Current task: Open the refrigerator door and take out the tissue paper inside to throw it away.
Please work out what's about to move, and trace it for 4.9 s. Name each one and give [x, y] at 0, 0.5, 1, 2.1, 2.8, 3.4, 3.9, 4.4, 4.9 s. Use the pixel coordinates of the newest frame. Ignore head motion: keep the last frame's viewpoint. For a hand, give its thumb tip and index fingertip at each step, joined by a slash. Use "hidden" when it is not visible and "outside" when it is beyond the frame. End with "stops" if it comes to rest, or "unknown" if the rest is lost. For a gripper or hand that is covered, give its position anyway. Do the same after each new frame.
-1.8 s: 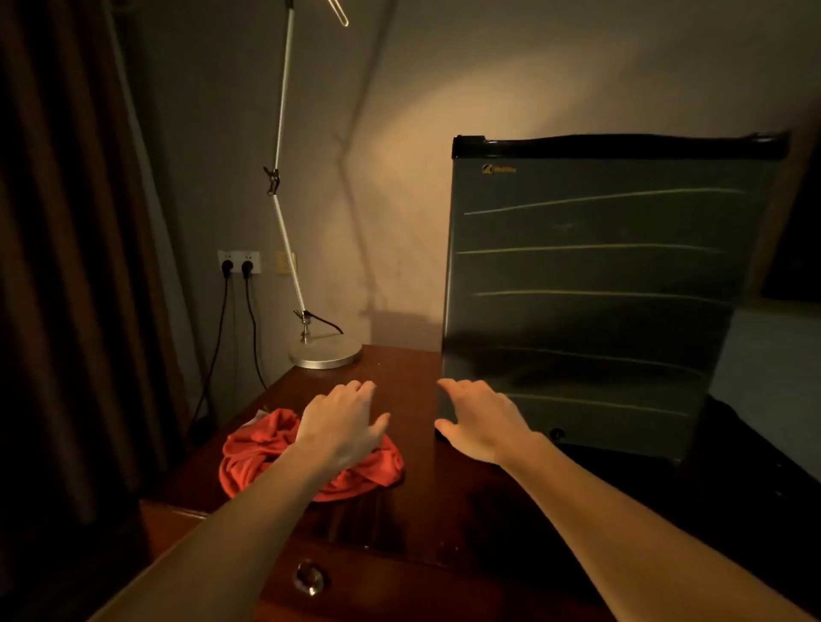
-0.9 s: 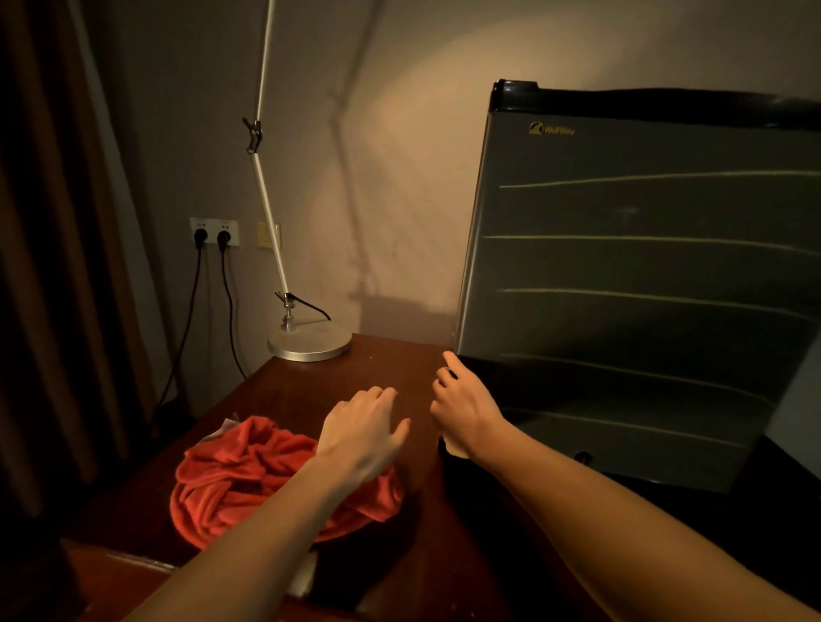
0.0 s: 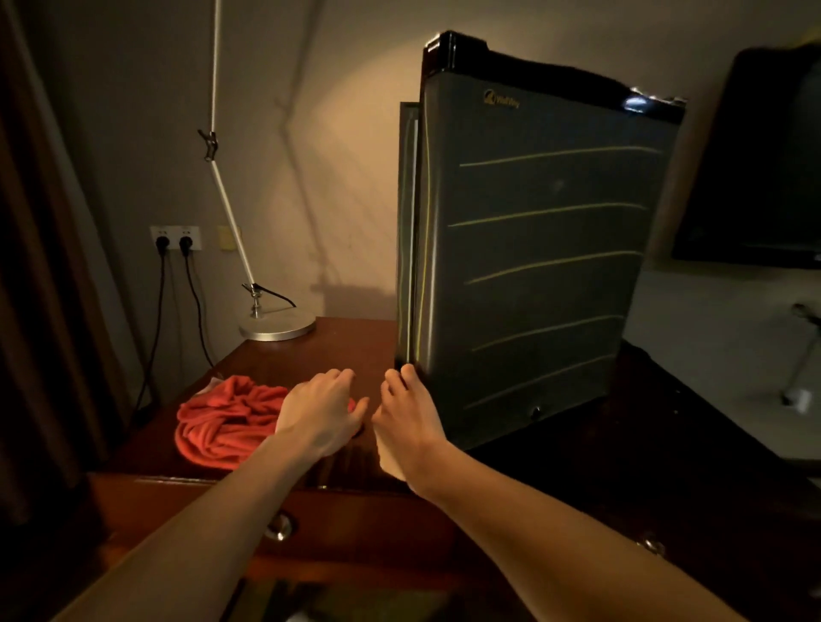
mini fridge door: [539, 250] [642, 284] [808, 307] [814, 277] stops
small white tissue: hidden hidden [633, 380] [765, 380] [810, 375] outside outside outside outside
white tissue: hidden hidden hidden [815, 416] outside outside outside outside outside
left hand: [371, 394]/[357, 375] [466, 421]/[472, 383] [605, 429]/[590, 383] [755, 384]/[743, 379] [799, 361]/[813, 356] outside outside outside outside
right hand: [387, 444]/[392, 402] [473, 484]/[479, 452] [623, 481]/[645, 397] outside outside outside outside outside outside

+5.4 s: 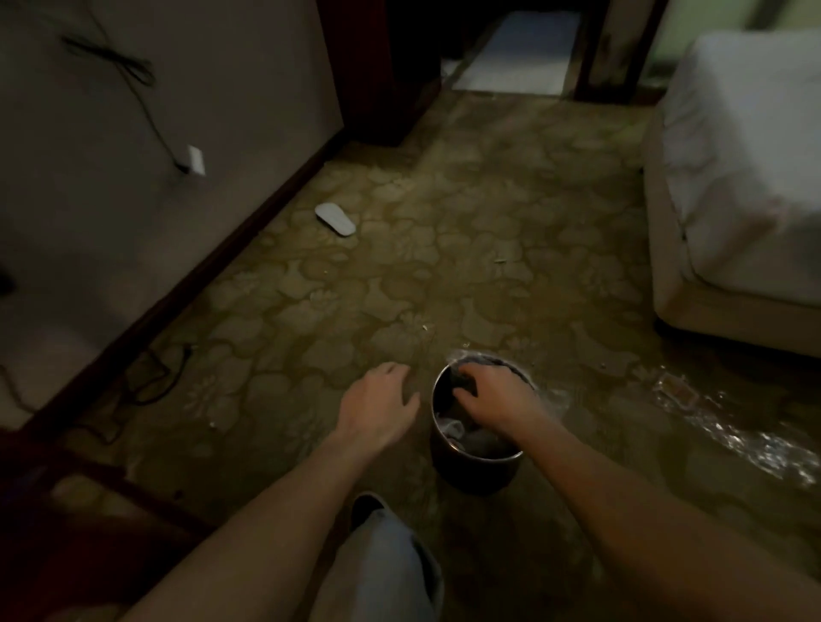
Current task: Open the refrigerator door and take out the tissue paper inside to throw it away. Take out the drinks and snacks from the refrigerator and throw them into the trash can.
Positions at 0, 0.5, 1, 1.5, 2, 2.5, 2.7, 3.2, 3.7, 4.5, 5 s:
crumpled white tissue: hidden hidden hidden hidden hidden hidden outside [447, 377] [472, 421] [467, 460] hidden
left hand: [419, 386]/[409, 359] [165, 373]/[150, 315] unknown
right hand: [456, 387]/[456, 374] [231, 371]/[234, 297] unknown

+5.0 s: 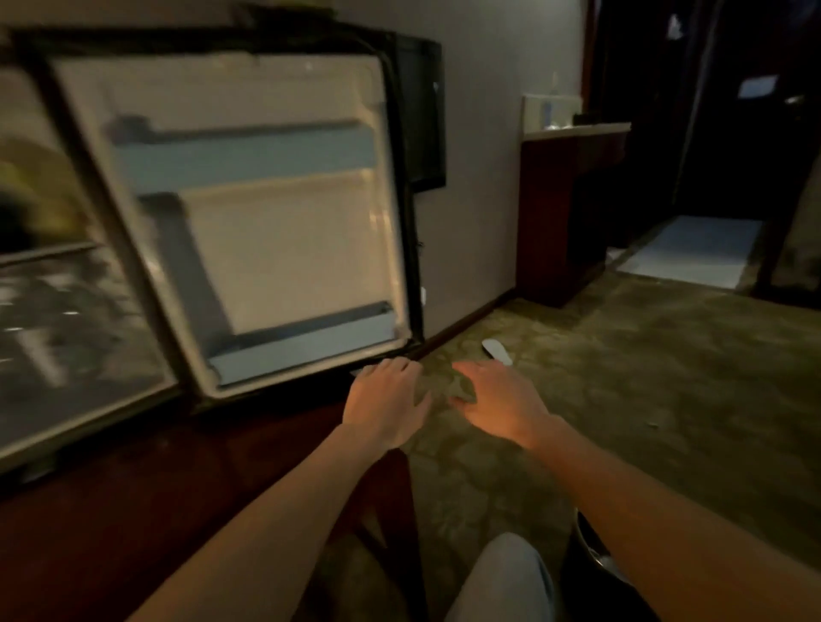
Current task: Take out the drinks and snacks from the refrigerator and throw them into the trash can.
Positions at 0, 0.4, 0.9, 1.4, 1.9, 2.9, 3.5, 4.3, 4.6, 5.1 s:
red drink bottle: outside outside outside outside outside outside [77, 373] [489, 439] [557, 476] [609, 510]
yellow snack bag: [32, 192] [32, 192] [32, 192] [32, 192] [27, 175] outside [145, 316] [536, 425] [613, 478] [642, 514]
left hand: [435, 388]/[424, 369] [192, 394]/[177, 368] outside outside outside outside [40, 423]/outside [494, 451]/[487, 409] [562, 482]/[556, 447] [607, 509]/[609, 480]
right hand: [446, 395]/[450, 357] [208, 399]/[213, 323] outside outside outside/[28, 165] outside [159, 358]/[139, 324] [550, 447]/[546, 423] [629, 500]/[627, 475] [657, 529]/[655, 509]

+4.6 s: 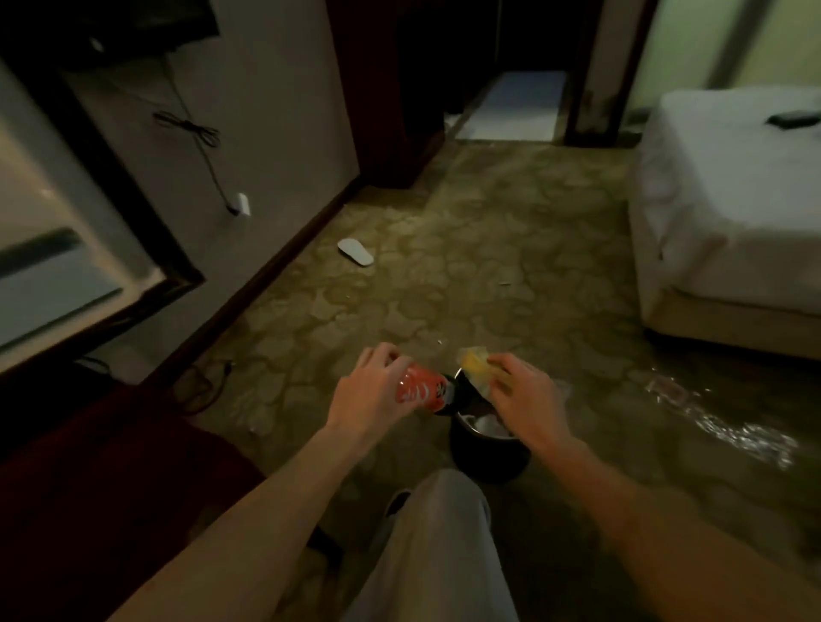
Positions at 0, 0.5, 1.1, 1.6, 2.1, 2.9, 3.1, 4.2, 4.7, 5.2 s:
red drink bottle: [421, 387] [478, 389] [485, 393] hidden hidden hidden hidden hidden hidden hidden
yellow snack bag: [476, 367] [505, 383] [505, 393] hidden hidden hidden hidden hidden hidden hidden
left hand: [425, 397]/[413, 358] [476, 390]/[474, 360] [485, 397]/[478, 366] [438, 386]/[422, 353] [317, 408]/[290, 359] outside unknown
right hand: [494, 386]/[489, 360] [520, 389]/[516, 371] [510, 403]/[503, 388] [454, 387]/[449, 357] [315, 412]/[308, 346] outside unknown

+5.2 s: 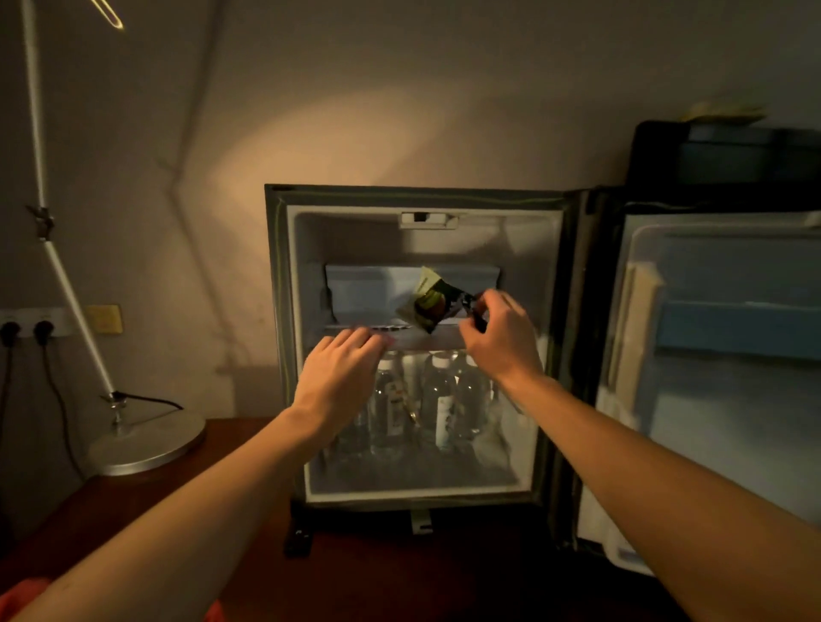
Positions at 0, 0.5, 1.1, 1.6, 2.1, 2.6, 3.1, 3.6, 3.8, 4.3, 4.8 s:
black and green snack packet: [437, 301] [556, 417] outside outside outside outside outside outside outside outside hidden
pink plastic pouch: [417, 339] [529, 474] outside outside outside outside outside outside outside outside outside
left hand: [377, 358]/[389, 337] [497, 460]/[479, 462] outside outside outside outside outside outside outside outside outside
right hand: [466, 317]/[477, 321] [582, 437]/[583, 400] outside outside unknown

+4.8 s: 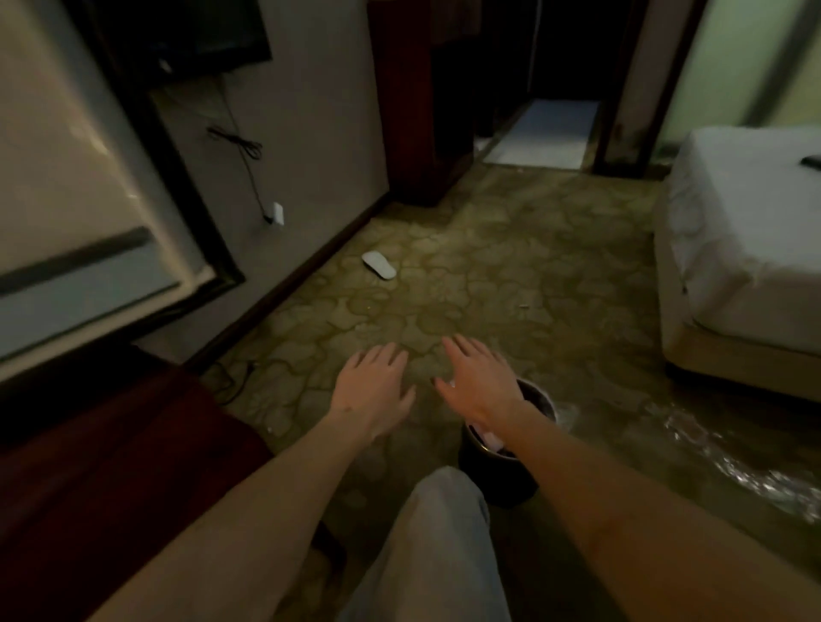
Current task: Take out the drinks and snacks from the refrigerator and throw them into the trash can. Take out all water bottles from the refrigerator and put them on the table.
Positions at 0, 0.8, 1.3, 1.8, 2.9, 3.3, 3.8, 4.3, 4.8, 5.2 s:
left hand: [417, 383]/[407, 346] outside unknown
right hand: [434, 371]/[444, 329] outside outside outside outside outside outside outside outside outside

